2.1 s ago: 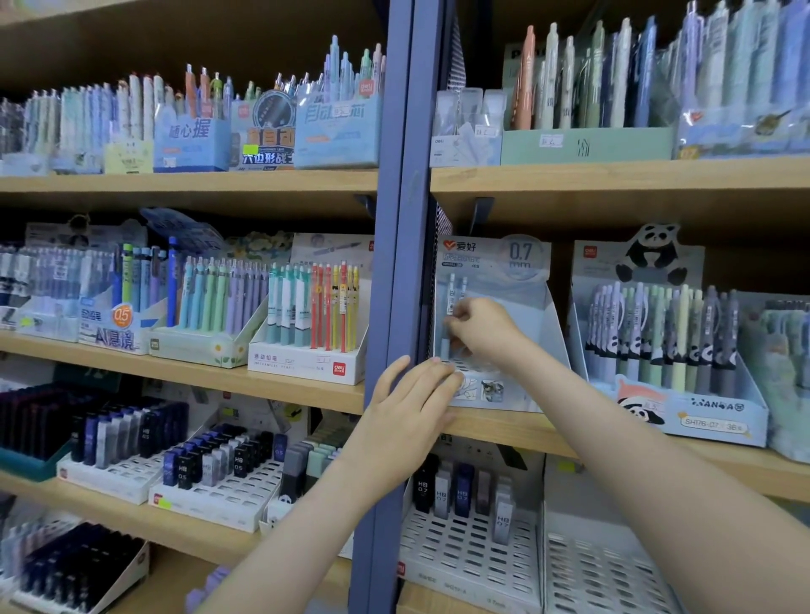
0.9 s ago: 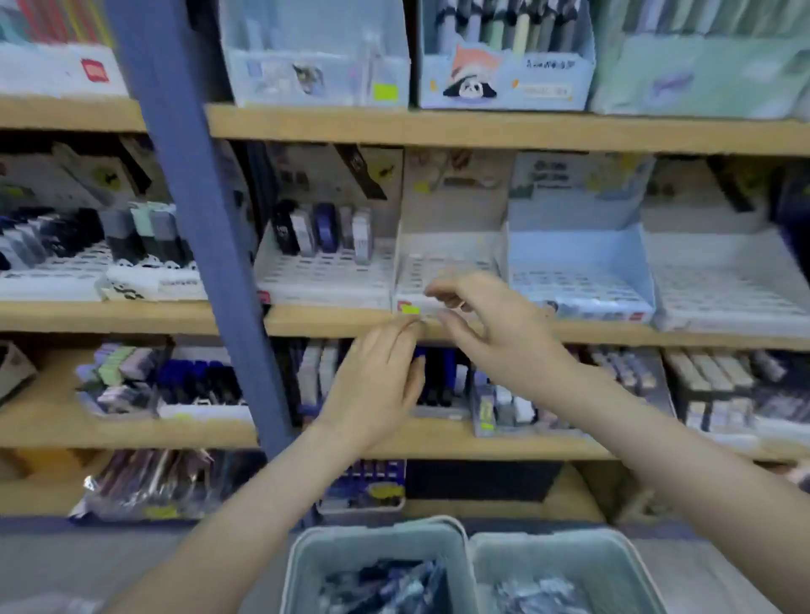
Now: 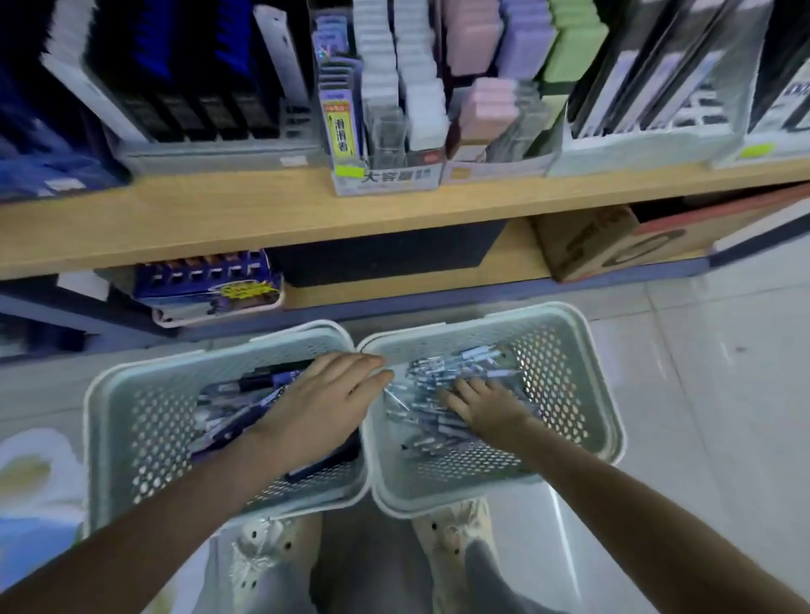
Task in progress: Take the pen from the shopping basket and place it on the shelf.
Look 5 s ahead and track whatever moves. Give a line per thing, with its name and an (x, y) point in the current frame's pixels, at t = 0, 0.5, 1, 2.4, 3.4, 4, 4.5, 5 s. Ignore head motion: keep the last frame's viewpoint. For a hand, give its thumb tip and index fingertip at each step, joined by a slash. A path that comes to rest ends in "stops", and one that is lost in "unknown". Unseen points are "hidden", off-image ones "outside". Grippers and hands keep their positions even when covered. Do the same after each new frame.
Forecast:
left hand: (360, 393)/(385, 370) (378, 394)/(397, 376) (377, 397)/(397, 381) (185, 474)/(262, 462) unknown
right hand: (472, 420)/(461, 400) (482, 404)/(455, 382) (483, 411)/(460, 390) unknown

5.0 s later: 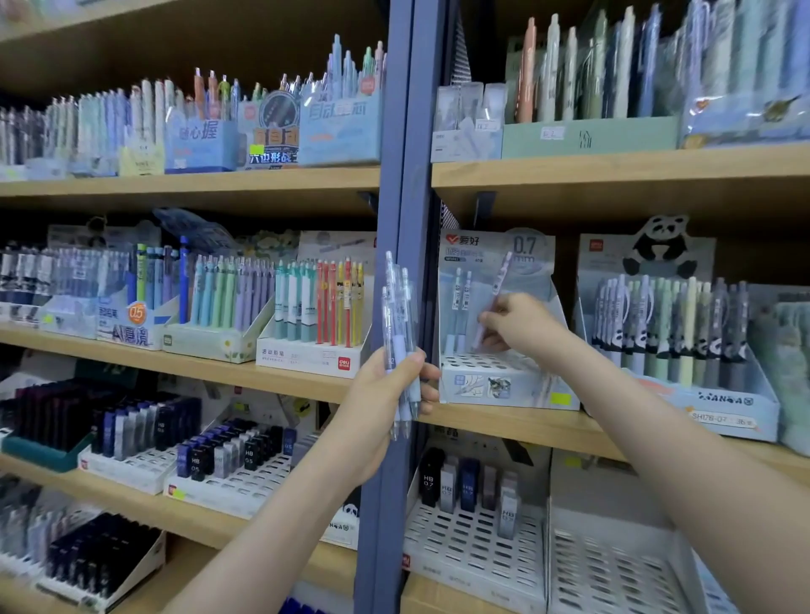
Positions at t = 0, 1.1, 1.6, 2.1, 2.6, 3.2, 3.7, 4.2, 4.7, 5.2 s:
bunch of blue pens: (400, 344) (407, 339) (398, 336) (397, 338) (420, 336) (389, 330) (371, 335) (370, 328) (424, 338) (406, 337)
pale lilac pen: (492, 301) (495, 294) (479, 312) (477, 311) (475, 303) stops
light blue pen: hidden hidden hidden hidden hidden hidden hidden hidden (438, 322) (510, 281)
left hand: (421, 352)/(427, 354) (428, 353)/(435, 355) (420, 346)/(426, 348) (417, 348)/(424, 350) (438, 346)/(447, 350) (410, 336)/(415, 341) (391, 341)/(398, 347) (391, 336)/(396, 344) (442, 348)/(452, 355) (430, 344)/(433, 354)
right hand: (482, 313)/(478, 319) (484, 301)/(483, 317) (471, 327)/(480, 337) (464, 330)/(480, 343) (435, 306)/(427, 320) (464, 318)/(456, 284) (447, 275)/(454, 260) (447, 277)/(443, 261) (439, 314)/(436, 318) (508, 273)/(501, 277)

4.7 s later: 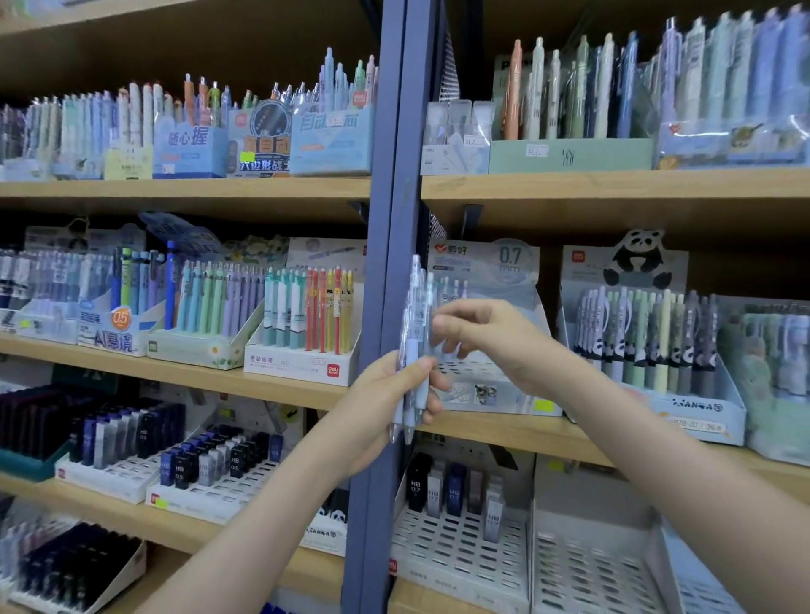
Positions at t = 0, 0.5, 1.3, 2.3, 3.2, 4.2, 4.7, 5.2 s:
bunch of blue pens: (414, 347) (396, 345) (388, 353) (382, 333) (376, 349) hidden hidden hidden
light blue pen: (428, 332) (496, 292) (443, 321) stops
periwinkle pen: hidden hidden (404, 322) (496, 292) (465, 321) hidden hidden hidden
periwinkle pen: hidden hidden hidden hidden hidden (473, 310) (460, 320) (459, 321)
periwinkle pen: hidden hidden hidden hidden hidden (390, 333) (383, 329) (399, 317)
left hand: (431, 357)/(441, 363) (419, 352)/(422, 362) (395, 355)/(402, 372) (397, 343)/(407, 357) (385, 355)/(404, 361) (401, 351)/(399, 377) (376, 349)/(392, 367) (391, 338)/(403, 357)
right hand: (429, 323)/(425, 327) (495, 284)/(488, 287) (437, 320)/(445, 326) (482, 306)/(478, 307) (448, 345)/(453, 347) (476, 292)/(468, 295) (452, 312)/(461, 325) (440, 300)/(450, 307)

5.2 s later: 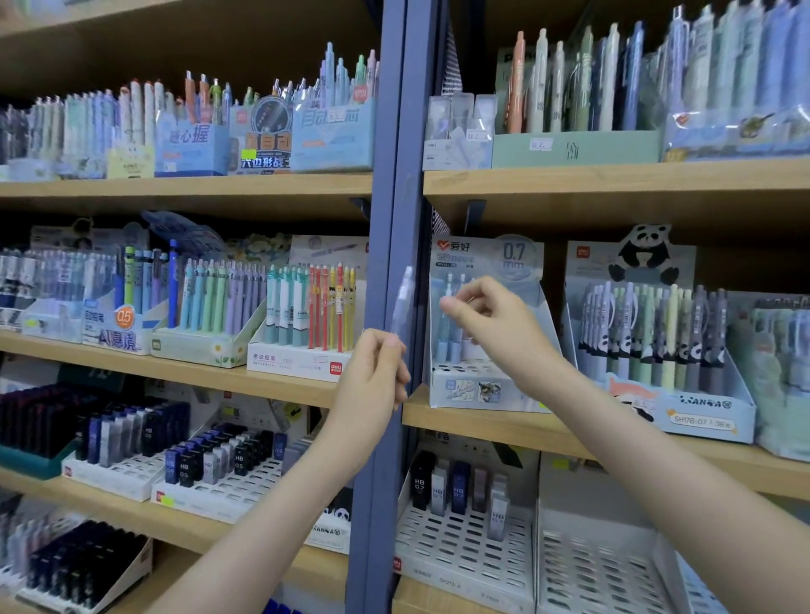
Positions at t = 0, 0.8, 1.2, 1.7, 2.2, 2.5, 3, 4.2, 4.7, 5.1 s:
periwinkle pen: (401, 314) (489, 308) (478, 319) (465, 323) (447, 324) (447, 324) (447, 324) (447, 324) hidden hidden
left hand: (393, 335)/(406, 354) (448, 394)/(447, 376) (460, 387)/(461, 386) (448, 392)/(440, 373) (451, 391)/(436, 346) (448, 390)/(433, 346) (448, 393)/(435, 347) (451, 415)/(455, 387) outside outside
right hand: (442, 297)/(452, 303) (478, 297)/(476, 302) (465, 321)/(466, 324) (454, 325)/(463, 321) (446, 281)/(444, 262) (444, 290)/(436, 266) (442, 288)/(436, 257) (490, 396)/(478, 357) outside outside

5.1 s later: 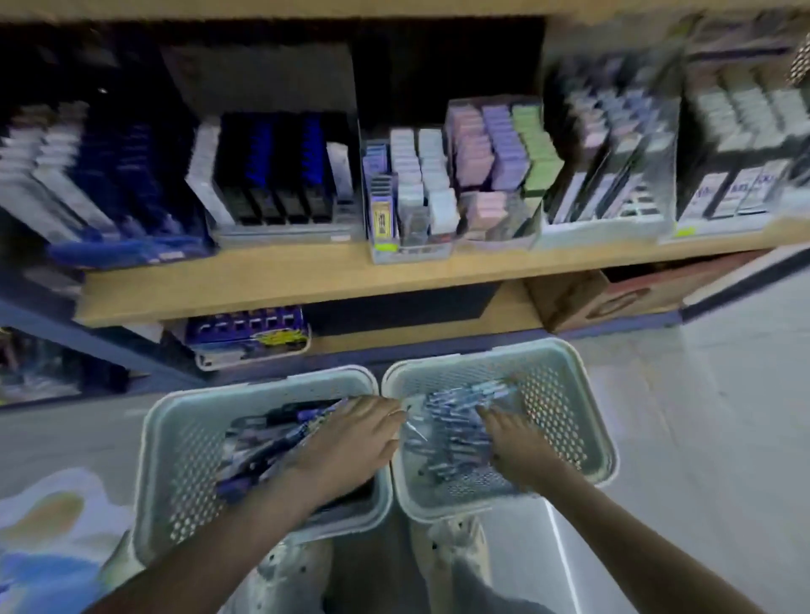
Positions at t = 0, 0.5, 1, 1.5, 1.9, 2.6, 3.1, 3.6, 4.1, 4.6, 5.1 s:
bunch of purple and white pens: hidden hidden hidden hidden (453, 412) (471, 364) (458, 366) (453, 382) (435, 394) (403, 399) (339, 385)
left hand: (394, 440)/(398, 426) (409, 438)/(402, 415) (412, 437)/(404, 419) (410, 435)/(404, 419) (411, 433)/(406, 422) (442, 432)/(427, 386) (447, 421)/(442, 421) (441, 427)/(430, 430) (420, 423)/(419, 421) (410, 410)/(420, 410) (357, 375)/(371, 365)
right hand: (484, 447)/(479, 399) (475, 470)/(449, 432) (471, 444)/(444, 421) (488, 449)/(470, 413) (471, 417)/(463, 402) (465, 389)/(462, 361) (433, 375)/(427, 377) (446, 372)/(426, 387) (446, 377)/(425, 388) (407, 391)/(412, 392) (364, 373)/(370, 396)

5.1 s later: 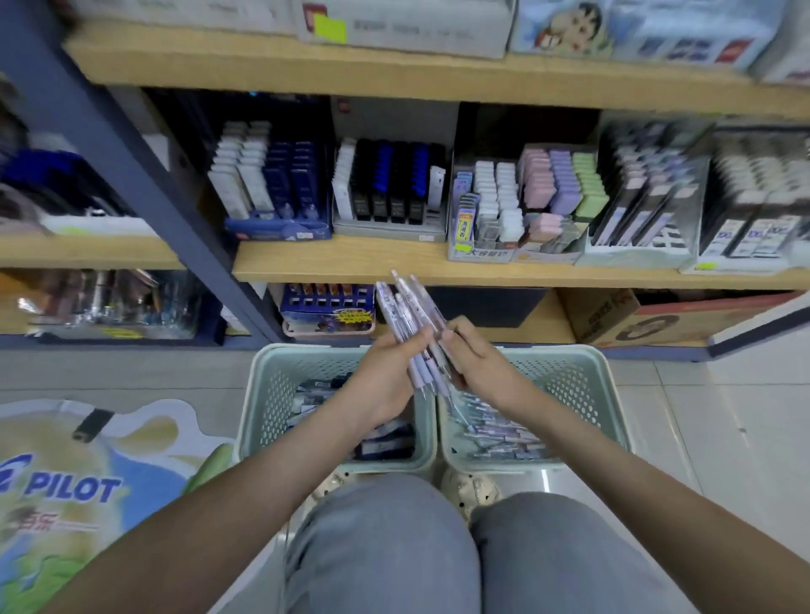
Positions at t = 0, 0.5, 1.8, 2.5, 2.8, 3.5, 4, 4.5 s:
bunch of purple and white pens: (418, 337) (244, 226) hidden hidden hidden hidden hidden hidden
left hand: (432, 332)/(442, 327) (268, 193)/(291, 196) unknown
right hand: (440, 328)/(442, 347) (285, 211)/(267, 248) unknown

